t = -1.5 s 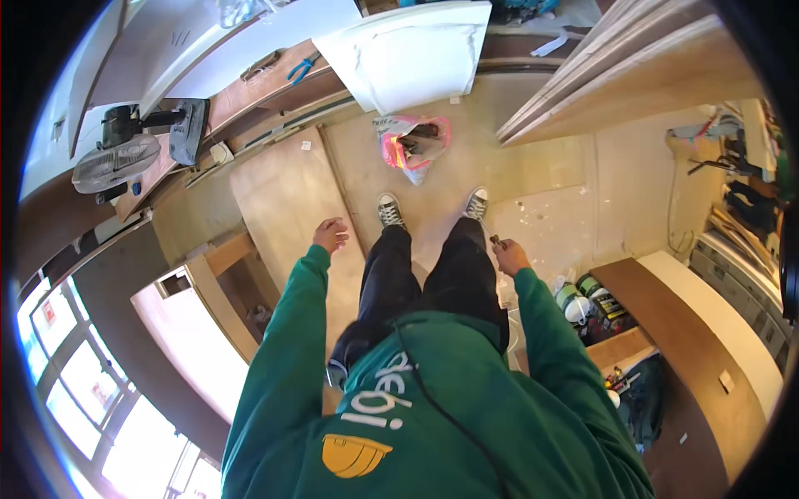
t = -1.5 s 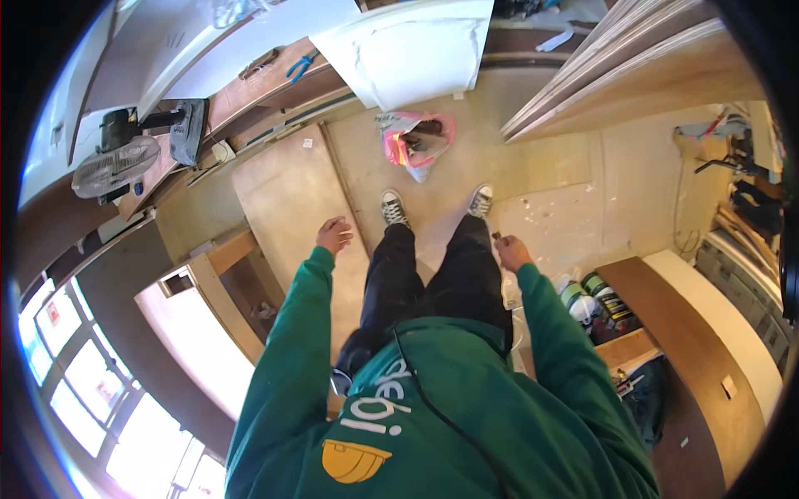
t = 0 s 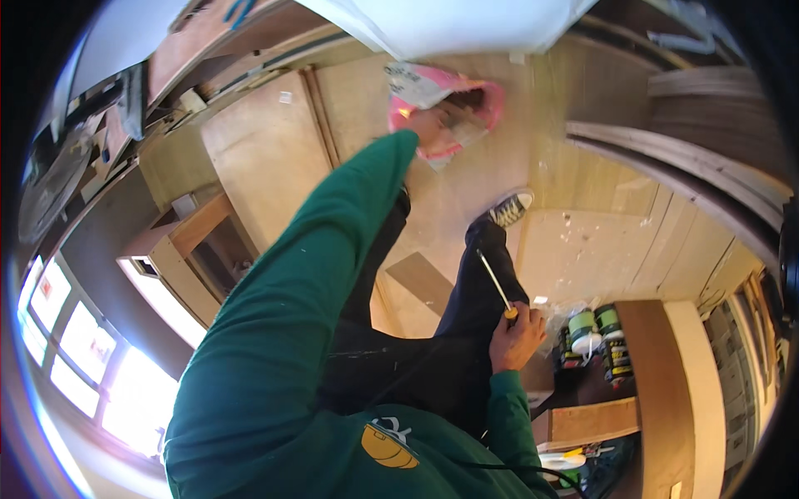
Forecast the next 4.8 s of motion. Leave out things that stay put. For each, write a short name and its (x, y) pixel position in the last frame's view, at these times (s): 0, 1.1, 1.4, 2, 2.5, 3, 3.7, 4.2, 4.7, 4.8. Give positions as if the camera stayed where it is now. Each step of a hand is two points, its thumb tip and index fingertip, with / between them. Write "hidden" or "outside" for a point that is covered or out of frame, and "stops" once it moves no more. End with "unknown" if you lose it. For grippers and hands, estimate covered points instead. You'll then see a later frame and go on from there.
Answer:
yellow and black screwdriver: (501, 293) (513, 301) (514, 305) (515, 308) (515, 303) (519, 309) (527, 316) (522, 312) (511, 303) (511, 298)
pink and white plastic bag: (444, 111) (445, 119) (450, 121) (446, 119) (430, 113) (450, 121) (460, 139) (439, 114) (452, 120) (452, 120)
left hand: (444, 136)/(447, 123) (435, 127)/(428, 122) (469, 122)/(468, 109) (447, 119)/(452, 106) (430, 78)/(428, 75) (458, 111)/(475, 98) (438, 84)/(443, 85) (478, 110)/(478, 105) (454, 158)/(462, 154) (444, 153)/(448, 148)
right hand: (509, 311)/(515, 308) (520, 315)/(526, 312) (521, 316)/(527, 314) (520, 313)/(528, 313) (523, 308)/(530, 308) (525, 310)/(533, 310) (530, 310)/(536, 311) (528, 309)/(534, 311) (512, 315)/(518, 315) (508, 315)/(515, 315)

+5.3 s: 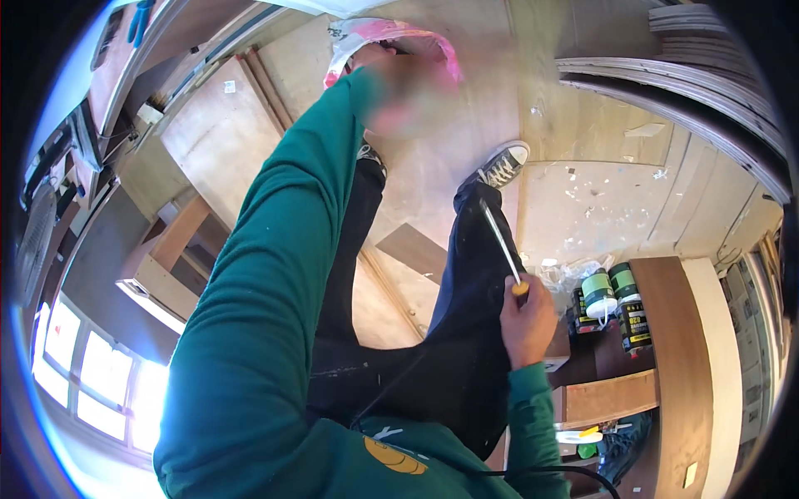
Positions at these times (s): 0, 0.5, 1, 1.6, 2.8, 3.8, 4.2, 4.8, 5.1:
yellow and black screwdriver: (511, 264) (425, 78) (375, 59) (385, 99) (313, 498) (285, 416) (275, 406) (297, 400) (301, 408)
wooden-handled claw hammer: hidden hidden (331, 76) (318, 106) (304, 439) (414, 442) (409, 440) (404, 437) (402, 436)
wooden-handled chisel with white end: hidden hidden (369, 208) (381, 208) (367, 358) (441, 410) (438, 431) (424, 414) (418, 416)
blue tubular chisel cap: hidden hidden (366, 155) (353, 159) (324, 337) (441, 413) (444, 433) (422, 420) (415, 416)
pink and white plastic bag: (395, 69) (399, 66) (378, 70) (393, 79) stops
left hand: (388, 49)/(376, 47) (387, 72)/(387, 76) (365, 170)/(374, 167) (372, 171)/(375, 178) (327, 349)/(354, 340) (435, 410)/(437, 409) (446, 434)/(444, 434) (422, 412)/(422, 411) (414, 413)/(415, 415)
right hand: (512, 278)/(519, 275) (428, 94)/(435, 89) (420, 89)/(432, 92) (429, 115)/(437, 116) (383, 424)/(394, 406) (284, 393)/(283, 387) (281, 387)/(280, 386) (295, 380)/(296, 379) (307, 390)/(307, 386)

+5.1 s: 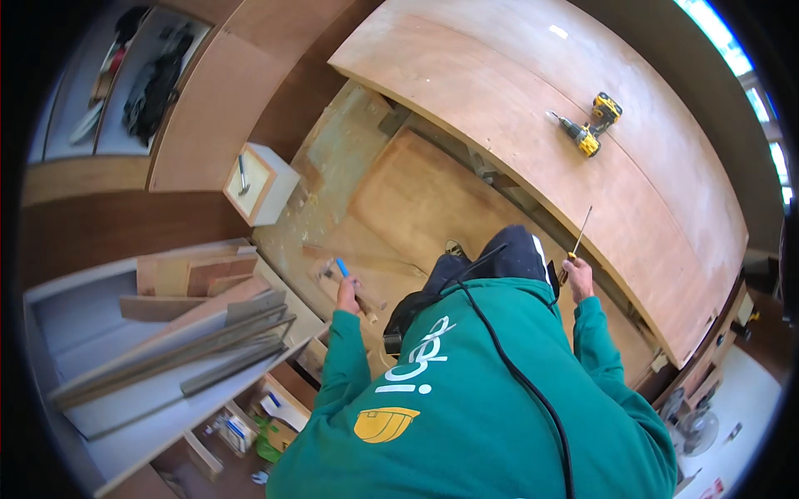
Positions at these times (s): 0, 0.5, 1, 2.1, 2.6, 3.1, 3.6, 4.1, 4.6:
yellow and black screwdriver: (576, 247) (537, 179) (558, 133) stops
wooden-handled claw hammer: (350, 293) (395, 126) (497, 86) (513, 62) (514, 81) (507, 104) (509, 140) (406, 155) (404, 154)
wooden-handled chisel with white end: (353, 291) (388, 142) hidden (503, 59) (506, 78) (495, 97) (510, 87) (501, 57) (499, 91)
blue tubular chisel cap: (342, 268) (423, 109) (523, 80) (525, 75) (520, 81) (521, 88) (534, 90) (560, 74) (560, 74)
left hand: (353, 274)/(352, 280) (401, 138)/(392, 137) (493, 88)/(488, 82) (512, 76)/(514, 68) (514, 89)/(510, 86) (513, 115)/(507, 116) (526, 100)/(534, 103) (511, 68)/(529, 65) (508, 84)/(511, 95)
right hand: (562, 259)/(561, 261) (525, 199)/(527, 204) (542, 167)/(544, 179) (413, 189)/(415, 190) (460, 128)/(464, 133) (494, 89)/(495, 96) (507, 124)/(504, 127) (420, 145)/(416, 141) (416, 145)/(411, 142)

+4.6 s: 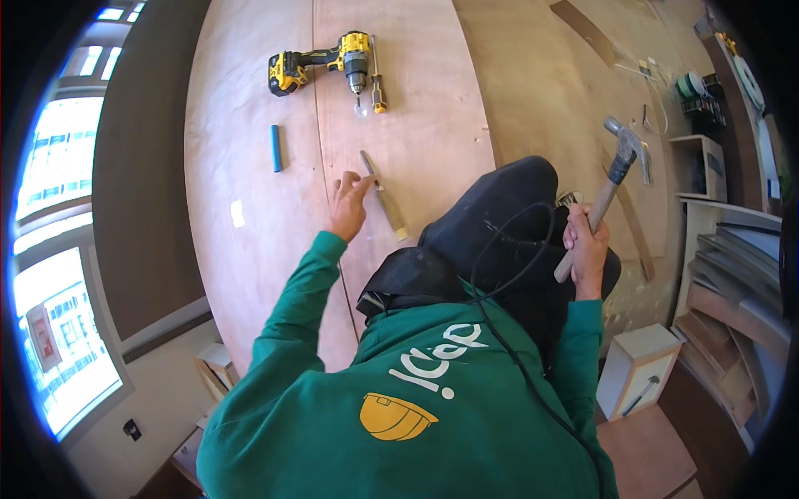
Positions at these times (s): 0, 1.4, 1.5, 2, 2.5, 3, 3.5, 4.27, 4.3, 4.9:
wooden-handled claw hammer: (599, 207) (615, 260) (613, 258) (578, 161) (532, 95) (569, 153) (585, 196) (588, 185) (592, 175) (545, 123)
wooden-handled chisel with white end: (383, 197) (472, 93) (472, 94) (480, 99) (478, 95) (468, 88) (483, 93) (493, 96) stops
left hand: (363, 196)/(375, 179) (494, 66)/(484, 78) (494, 66)/(484, 79) (499, 86)/(490, 95) (505, 90)/(494, 100) (486, 62)/(479, 75) (505, 71)/(493, 83) (519, 92)/(507, 102) (518, 93)/(507, 100) (519, 108)/(507, 113)
right hand: (575, 205)/(574, 217) (597, 256)/(594, 264) (592, 255)/(591, 262) (577, 179)/(584, 168) (527, 113)/(532, 78) (564, 155)/(576, 130) (581, 208)/(590, 194) (580, 202)/(590, 183) (582, 190)/(593, 171) (546, 146)/(557, 122)

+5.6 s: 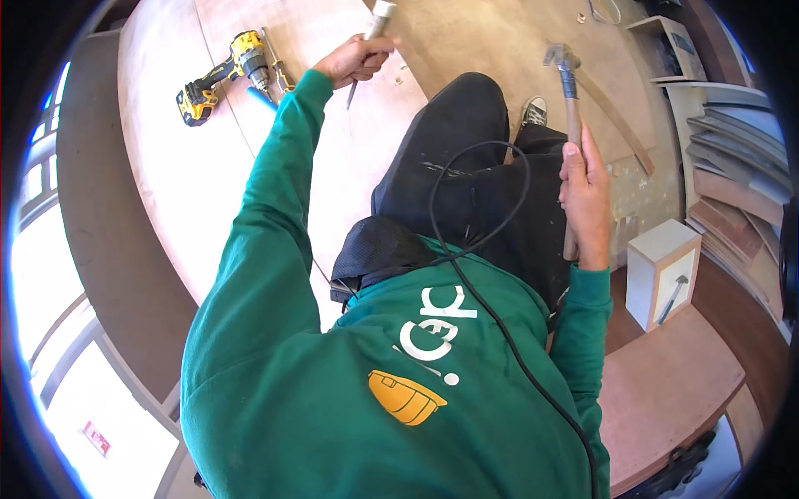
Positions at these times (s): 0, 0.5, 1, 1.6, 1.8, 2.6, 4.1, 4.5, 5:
wooden-handled claw hammer: (574, 137) (572, 134) (581, 134) (582, 116) (583, 107) (579, 133) (573, 153) (605, 166) (558, 171)
wooden-handled chisel with white end: (367, 52) (459, 55) (456, 65) (453, 60) (451, 60) (452, 68) (447, 92) (446, 84) (455, 98)
left hand: (401, 39)/(385, 56) (498, 54)/(477, 48) (483, 60)/(471, 61) (480, 55)/(468, 57) (480, 53)/(465, 58) (478, 70)/(464, 72) (475, 83)/(457, 91) (473, 77)/(456, 84) (478, 95)/(465, 98)
right hand: (569, 144)/(577, 122) (565, 134)/(570, 112) (576, 134)/(583, 114) (577, 119)/(586, 98) (577, 109)/(587, 88) (548, 146)/(563, 120) (567, 158)/(579, 129) (587, 170)/(612, 129) (544, 179)/(554, 155)

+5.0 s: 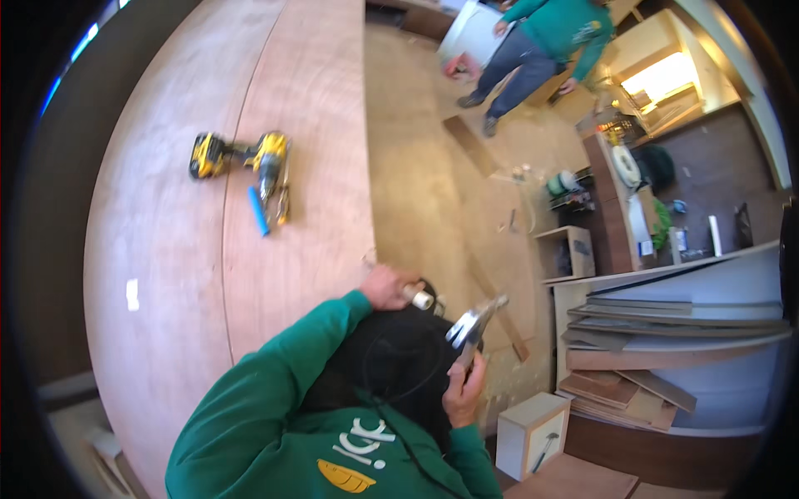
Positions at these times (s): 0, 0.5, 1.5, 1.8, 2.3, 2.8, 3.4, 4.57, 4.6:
wooden-handled claw hammer: (466, 358) (465, 349) (443, 321) (440, 326) (447, 334) (446, 327) (461, 357) stops
wooden-handled chisel with white end: (402, 287) (400, 282) (409, 272) (407, 279) (407, 279) (403, 280) (349, 240) (344, 238) (344, 244)
left hand: (420, 291)/(408, 289) (420, 289)/(408, 287) (416, 284)/(418, 274) (422, 287)/(413, 282) (425, 284)/(412, 282) (419, 289)/(414, 283) (373, 259)/(371, 234) (359, 247)/(369, 241) (358, 249)/(369, 244)
right hand: (455, 363)/(464, 347) (453, 346)/(461, 348) (435, 314)/(441, 314) (432, 322)/(437, 324) (437, 319)/(435, 319) (439, 324)/(441, 329) (459, 352)/(453, 360) (454, 356)/(453, 369) (455, 356)/(453, 369)

